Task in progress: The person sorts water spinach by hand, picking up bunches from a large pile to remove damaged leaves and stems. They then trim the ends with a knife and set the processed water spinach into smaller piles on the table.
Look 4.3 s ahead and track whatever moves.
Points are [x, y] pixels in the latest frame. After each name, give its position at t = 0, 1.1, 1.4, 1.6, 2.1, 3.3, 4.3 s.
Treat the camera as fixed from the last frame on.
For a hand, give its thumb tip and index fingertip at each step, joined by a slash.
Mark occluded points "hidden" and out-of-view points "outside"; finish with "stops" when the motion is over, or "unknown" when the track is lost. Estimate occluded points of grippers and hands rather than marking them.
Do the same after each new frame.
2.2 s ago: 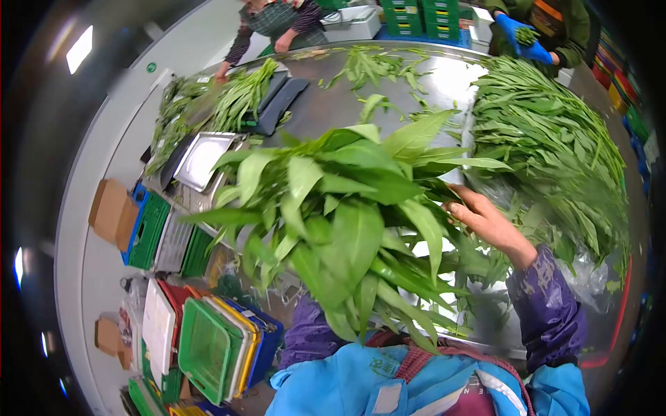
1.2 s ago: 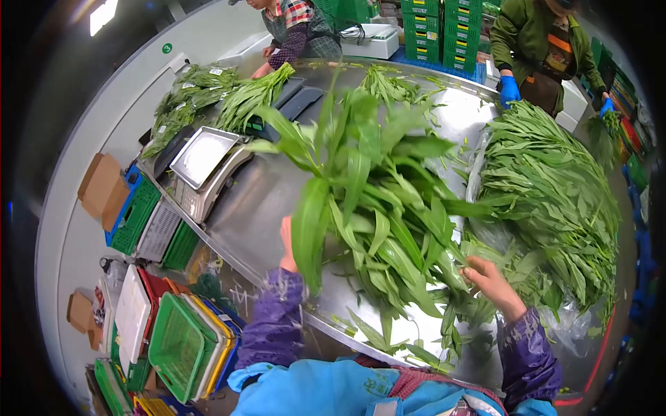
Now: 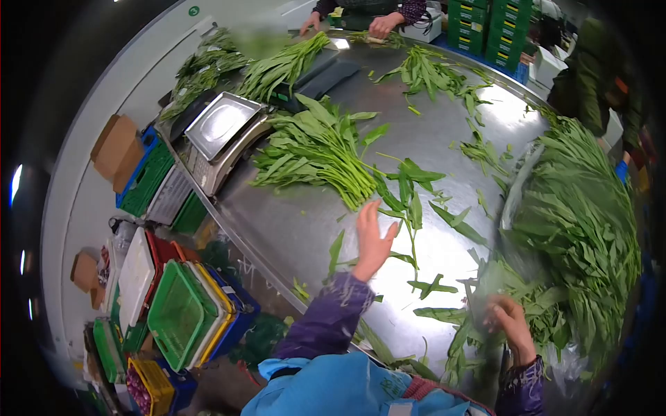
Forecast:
bunch of water spinach: hidden [635, 235] [624, 200] [625, 200] [640, 207] [465, 301] [443, 287]
left hand: [394, 224]/[374, 200] [460, 308]/[462, 295] [463, 309]/[463, 297] [465, 311]/[464, 300] [455, 311]/[453, 304] [463, 366]/[470, 351] [456, 355]/[462, 346]
right hand: [494, 307]/[489, 300] [630, 285]/[641, 272] [625, 265]/[637, 241] [635, 265]/[642, 246] unknown

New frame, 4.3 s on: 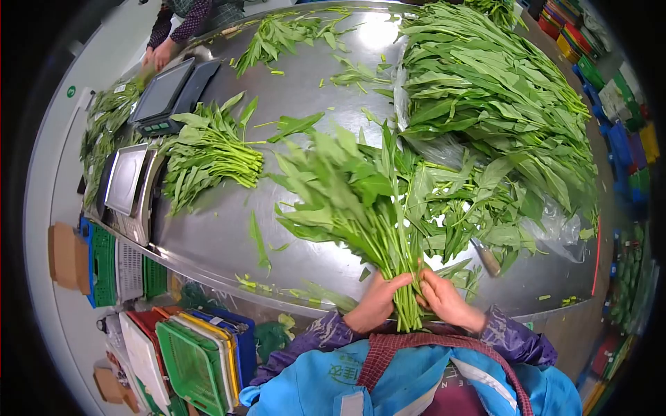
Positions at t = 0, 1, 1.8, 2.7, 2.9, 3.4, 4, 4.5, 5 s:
bunch of water spinach: [354, 213] [391, 256] [410, 243] [449, 280] [445, 319] [427, 238] [443, 239] [372, 216] [385, 221]
knife with wooden handle: [482, 253] [482, 253] [461, 245] [468, 246] [489, 252] [524, 261] stops
left hand: [411, 274]/[416, 263] [414, 277]/[444, 256] [435, 249]/[431, 237] [459, 300]/[465, 287] [451, 348]/[464, 332] [474, 185]/[460, 178] [450, 293]/[435, 233] [338, 230]/[370, 186] [360, 244]/[382, 202]
right hand: [420, 285]/[420, 285] [451, 316]/[441, 289] [472, 266]/[478, 250] [475, 258]/[481, 245] [467, 265]/[471, 254] [428, 265]/[448, 199] [450, 226]/[448, 206] [468, 261]/[462, 255] [409, 297]/[402, 273]

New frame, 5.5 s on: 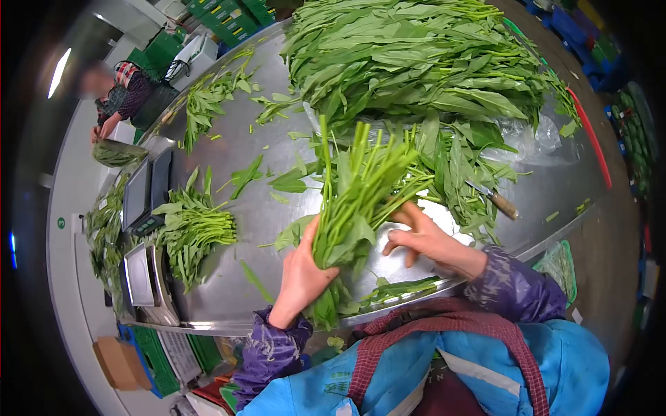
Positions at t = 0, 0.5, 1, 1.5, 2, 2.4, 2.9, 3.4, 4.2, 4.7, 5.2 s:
bunch of water spinach: [343, 218] [343, 222] [354, 232] [350, 253] [361, 268] [365, 279] [348, 239] [343, 245] [328, 241] [329, 236] [315, 243]
left hand: [334, 265]/[317, 211] [339, 266]/[322, 215] [337, 274]/[328, 220] [315, 268]/[343, 229] [330, 273]/[366, 248] [332, 286]/[368, 270] [333, 279]/[317, 238] [335, 289]/[321, 240] [315, 283]/[299, 241] [317, 283]/[300, 243] [315, 284]/[304, 254]
right hand: [388, 235]/[388, 203] [384, 244]/[375, 212] [379, 236]/[364, 220] [403, 196]/[391, 159] [387, 236]/[387, 214] [435, 211]/[421, 185] [423, 174]/[385, 212] [370, 245]/[362, 223] [432, 213]/[428, 177] [408, 199]/[404, 200] [436, 186]/[431, 169]

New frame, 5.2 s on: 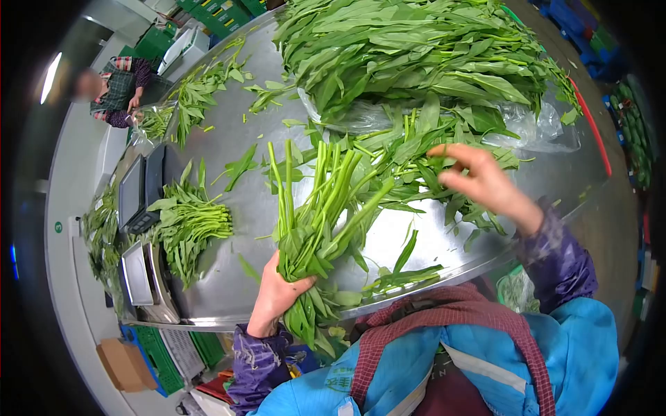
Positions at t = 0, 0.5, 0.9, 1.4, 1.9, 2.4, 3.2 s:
bunch of water spinach: [314, 234] [323, 246] [345, 276] [326, 237] [311, 197] [330, 218] [335, 217]
left hand: [315, 278]/[303, 246] [333, 287]/[323, 253] [310, 275]/[341, 240] [307, 244]/[340, 226] [367, 266]/[371, 247] [365, 262]/[381, 249] [373, 250]/[391, 240]
right hand: [441, 172]/[434, 154] [401, 192]/[400, 200] [412, 145]/[388, 125] [400, 310]/[387, 296] [368, 269]/[359, 255] [388, 250]/[381, 260] [385, 259]/[381, 279]

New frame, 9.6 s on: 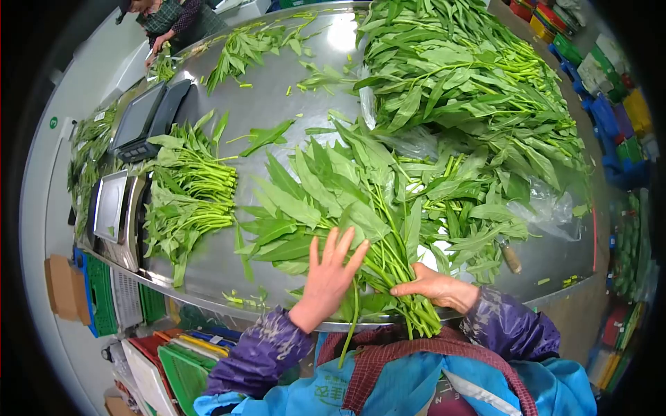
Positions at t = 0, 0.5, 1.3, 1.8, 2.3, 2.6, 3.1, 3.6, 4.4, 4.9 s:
bunch of water spinach: [343, 218] [376, 224] [408, 231] [407, 230] [401, 246] [379, 244] [381, 242] [429, 242] [468, 232] [449, 238]
knife with wooden handle: [507, 252] [507, 252] [499, 284] [460, 239] [443, 221] [472, 224] [518, 230] [513, 244] [499, 273] [499, 273]
heap of loose leaves and stem trimmings: [463, 203] [463, 203] [463, 203] [463, 203] [463, 203] [483, 217] [517, 209] [537, 238] stops
left hand: [337, 275]/[364, 242] [382, 255]/[410, 235] [421, 232]/[409, 224] [419, 233]/[411, 227] [420, 236]/[407, 227] [402, 216]/[398, 207] [433, 239]/[418, 204] [488, 180]/[438, 143] [455, 303]/[433, 244] [408, 284]/[398, 233]
right hand: [390, 293]/[387, 274] [417, 288]/[401, 280] [503, 294]/[507, 283] [464, 247]/[470, 239] [448, 231]/[453, 224] [482, 261]/[488, 250] [516, 262]/[528, 242] [429, 257]/[427, 217] [455, 243]/[458, 222] [465, 253]/[464, 236]

